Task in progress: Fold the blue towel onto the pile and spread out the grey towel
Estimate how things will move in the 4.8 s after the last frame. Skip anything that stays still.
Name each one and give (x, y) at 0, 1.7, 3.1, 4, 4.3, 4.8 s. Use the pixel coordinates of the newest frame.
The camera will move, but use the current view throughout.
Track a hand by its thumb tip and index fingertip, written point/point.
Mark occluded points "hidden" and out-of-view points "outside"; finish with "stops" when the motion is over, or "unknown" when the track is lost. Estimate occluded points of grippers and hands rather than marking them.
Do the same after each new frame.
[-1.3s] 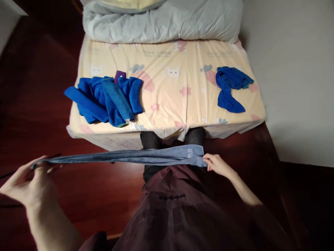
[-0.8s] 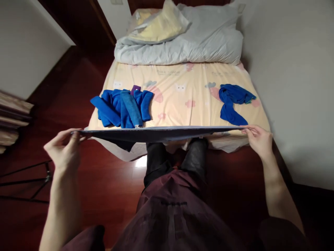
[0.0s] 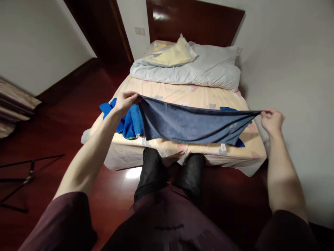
grey towel: (193, 124) (188, 131) (187, 139) (189, 131) stops
loose crumpled blue towel: (230, 110) hidden (235, 119) stops
pile of folded blue towels: (127, 121) (127, 121) (124, 113) stops
left hand: (140, 92)/(139, 96) (179, 151)/(182, 150) (145, 120)/(147, 118) (155, 111)/(152, 111) (159, 111)/(158, 108) (165, 117)/(162, 112)

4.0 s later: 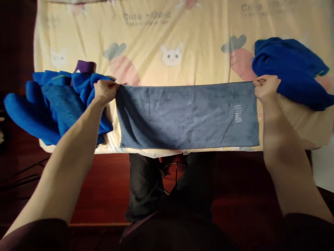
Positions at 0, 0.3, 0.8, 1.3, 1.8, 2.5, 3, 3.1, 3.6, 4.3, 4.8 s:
left hand: (119, 86)/(117, 86) (124, 87)/(121, 79) (137, 98)/(131, 86) (140, 125)/(137, 113) (133, 130)/(130, 117) (130, 104)/(127, 92) (142, 132)/(140, 120) (142, 133)/(141, 121) (143, 133)/(141, 120) (142, 132)/(141, 121) (135, 100)/(132, 88)
right hand: (253, 84)/(253, 82) (248, 82)/(252, 75) (229, 91)/(236, 79) (226, 123)/(231, 110) (217, 133)/(224, 119) (202, 138)/(204, 125) (178, 135)/(181, 122) (161, 132)/(162, 118) (189, 106)/(196, 97) (235, 90)/(243, 83) (237, 91)/(246, 84)

